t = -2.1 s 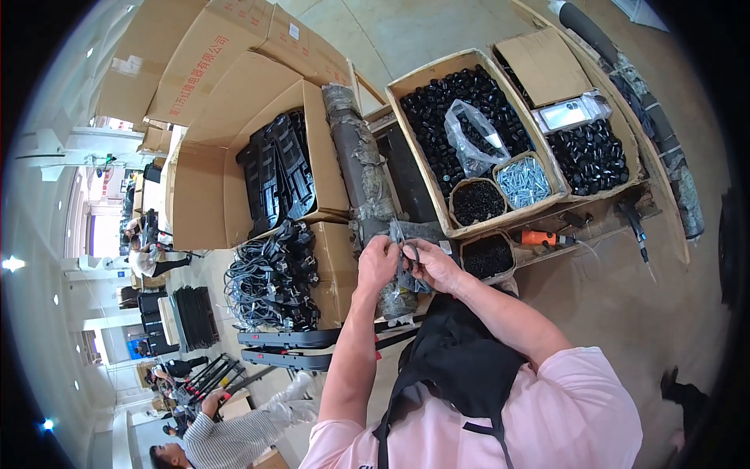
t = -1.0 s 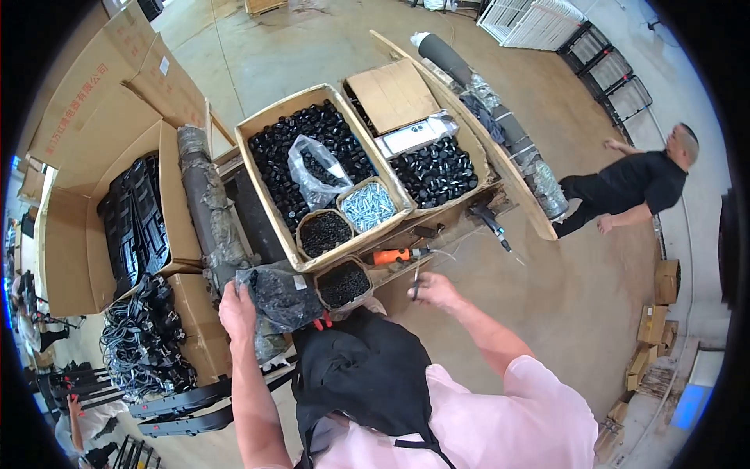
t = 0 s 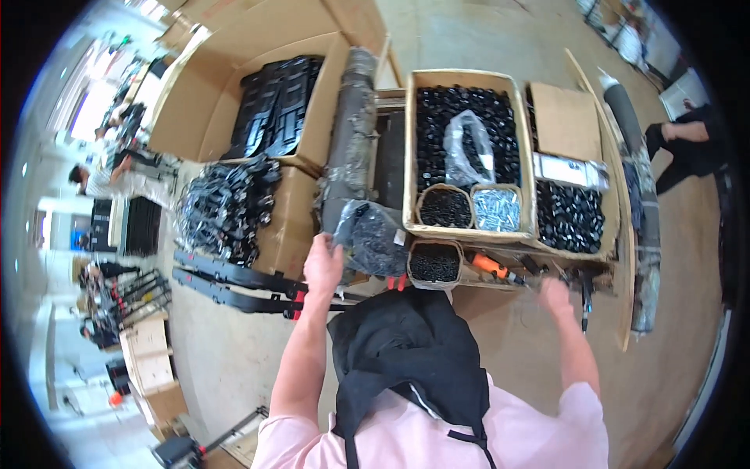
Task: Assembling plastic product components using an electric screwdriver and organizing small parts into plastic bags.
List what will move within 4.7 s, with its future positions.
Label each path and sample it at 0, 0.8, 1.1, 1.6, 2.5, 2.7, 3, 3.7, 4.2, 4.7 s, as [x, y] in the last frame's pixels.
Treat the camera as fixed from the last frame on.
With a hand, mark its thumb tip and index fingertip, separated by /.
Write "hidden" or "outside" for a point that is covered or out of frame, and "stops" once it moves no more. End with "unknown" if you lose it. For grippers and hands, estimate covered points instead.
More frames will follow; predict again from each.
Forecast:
plastic bag full of small black parts: [373, 238] [373, 252] [376, 244] [374, 255] [377, 241] [378, 240] [376, 234] [382, 239] [377, 240] [384, 239]
thin strip of clear plastic: hidden hidden hidden hidden [345, 207] [331, 212] [336, 185] [389, 161] [359, 196] [376, 196]
left hand: [338, 248]/[325, 237] [358, 239]/[364, 247] [354, 249]/[356, 248] [360, 255]/[344, 248] [363, 241]/[362, 240] [364, 226]/[359, 226] [361, 221]/[363, 225] [358, 232]/[358, 229] [373, 273]/[361, 274] [370, 267]/[372, 262]
right hand: [536, 292]/[539, 289] [369, 227]/[360, 222] [372, 215]/[370, 211] [352, 243]/[355, 237] [343, 198]/[347, 206] [335, 210]/[342, 217] [337, 188]/[342, 198] [394, 177]/[387, 175] [372, 213]/[369, 208] [371, 196]/[379, 202]

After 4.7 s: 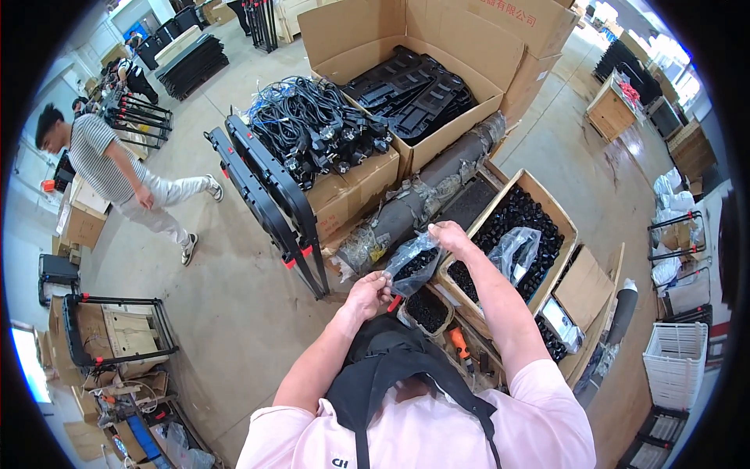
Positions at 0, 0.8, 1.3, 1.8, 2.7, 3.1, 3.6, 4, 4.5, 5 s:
thin strip of clear plastic: [429, 229] [468, 236] [506, 299] [458, 264] [478, 288] stops
left hand: [385, 276]/[390, 274] [408, 264]/[395, 252] [408, 272]/[413, 268] [410, 287]/[417, 273] [387, 282]/[373, 282] [390, 280]/[392, 281] [379, 277]/[384, 279] [410, 257]/[415, 243] [419, 233]/[414, 237] [426, 248]/[433, 245]
right hand: [430, 226]/[429, 235] [477, 247]/[476, 236] [509, 301]/[507, 299] [464, 271]/[473, 269] [438, 256]/[439, 259] [422, 280]/[421, 284] stops

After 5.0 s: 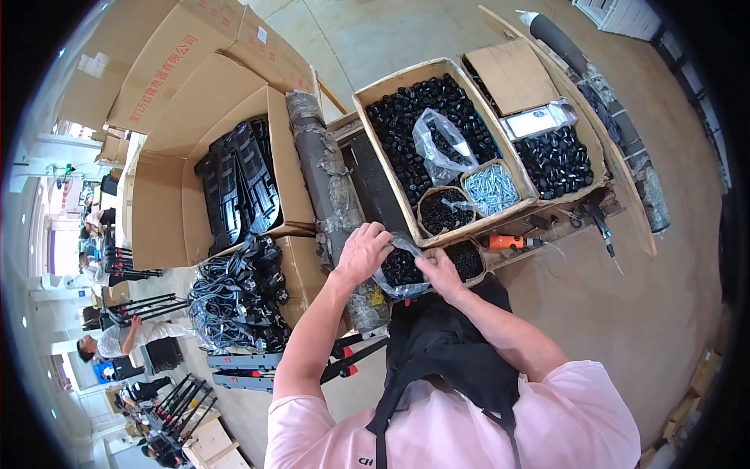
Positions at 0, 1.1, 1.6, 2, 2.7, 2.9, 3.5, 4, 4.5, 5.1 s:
plastic bag full of small black parts: [402, 267] [394, 261] [400, 261] [396, 257] [394, 263] [394, 259] [392, 255] [402, 256] [402, 249] [397, 246]
left hand: [388, 249]/[388, 240] [402, 285]/[407, 295] [391, 287]/[399, 282] [401, 287]/[397, 291] [399, 289]/[381, 278] [402, 283]/[373, 273] [405, 279]/[379, 270] [404, 276]/[407, 273] [398, 271]/[385, 275] [386, 269]/[382, 269]
right hand: [421, 258]/[421, 261] [399, 248]/[387, 236] [378, 245]/[376, 241] [377, 233]/[377, 228] [409, 250]/[370, 264] [413, 247]/[368, 261] [402, 243]/[377, 250] [386, 268]/[380, 268] [382, 262]/[383, 257] [382, 225]/[379, 216]

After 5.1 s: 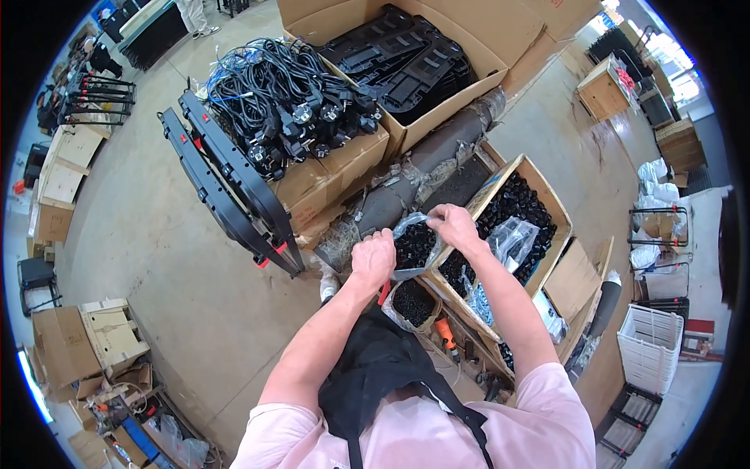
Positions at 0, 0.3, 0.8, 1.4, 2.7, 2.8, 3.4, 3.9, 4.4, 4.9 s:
left hand: [386, 245]/[384, 242] [383, 243]/[376, 244] [386, 239]/[379, 244] [391, 266]/[391, 278] [393, 257]/[399, 262] [394, 257]/[399, 263] [431, 219]/[437, 218] [429, 214]/[425, 214] [433, 215]/[435, 202] [405, 207]/[408, 200]
right hand: [429, 225]/[432, 217] [429, 214]/[430, 221] [431, 204]/[432, 208] [436, 235]/[450, 243] [444, 232]/[441, 228] [446, 230]/[443, 228] [424, 265]/[430, 262] [402, 265]/[396, 271] [403, 282]/[401, 283] [419, 262]/[431, 228]

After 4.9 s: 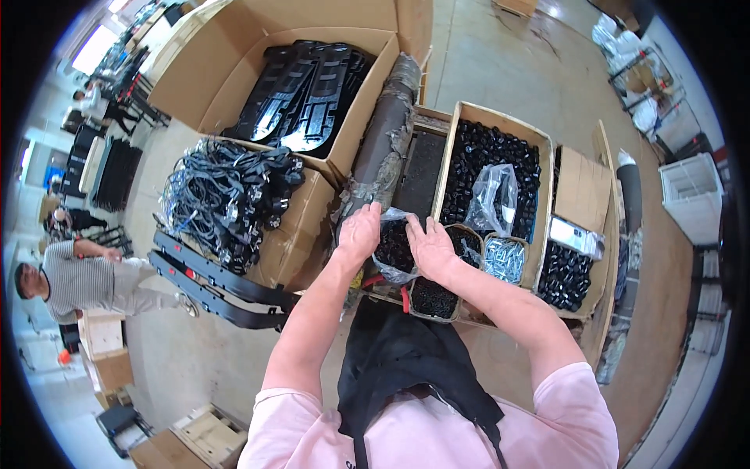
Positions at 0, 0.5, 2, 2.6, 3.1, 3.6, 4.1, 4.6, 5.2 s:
clear plastic bag with few parts: [492, 198] [492, 198] [487, 191] [501, 257] [485, 257] [464, 241] [450, 244] [440, 238] [444, 231]
left hand: [377, 220]/[377, 212] [385, 280]/[385, 273] [448, 281]/[450, 267] [504, 292]/[497, 289] [515, 275]/[507, 269] [422, 273]/[425, 277] [405, 277]/[410, 267] [409, 279]/[412, 267] [403, 265]/[407, 280]
right hand: [419, 259]/[412, 224] [413, 249]/[413, 238] [507, 206]/[508, 205] [529, 226]/[520, 232] [489, 301]/[475, 259] [480, 249]/[461, 234] [471, 233]/[461, 232] [464, 229]/[461, 224] [465, 229]/[464, 226]

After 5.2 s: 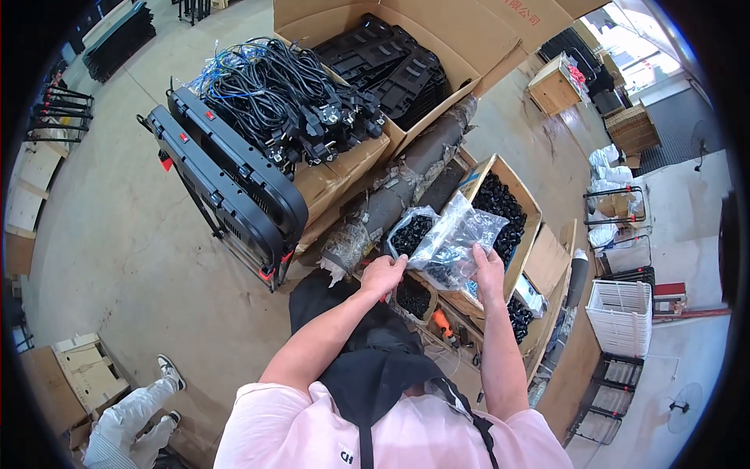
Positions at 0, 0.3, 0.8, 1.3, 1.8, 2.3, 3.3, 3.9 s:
clear plastic bag with few parts: [457, 242] [451, 239] [453, 238] [448, 236] [448, 234] [446, 229] [472, 277] [356, 315]
left hand: [402, 258]/[395, 273] [401, 264]/[393, 271] [409, 275]/[403, 266] [415, 284]/[417, 271] [415, 282]/[412, 273] [418, 288]/[419, 273] [418, 287]/[416, 285] [323, 331]/[327, 324]
right hand: [477, 246]/[471, 244] [473, 241]/[468, 241] [475, 238]/[469, 238] [471, 232]/[466, 234] [471, 231]/[469, 234] [468, 224]/[468, 227] [492, 282]/[483, 275] [440, 254]/[442, 242]

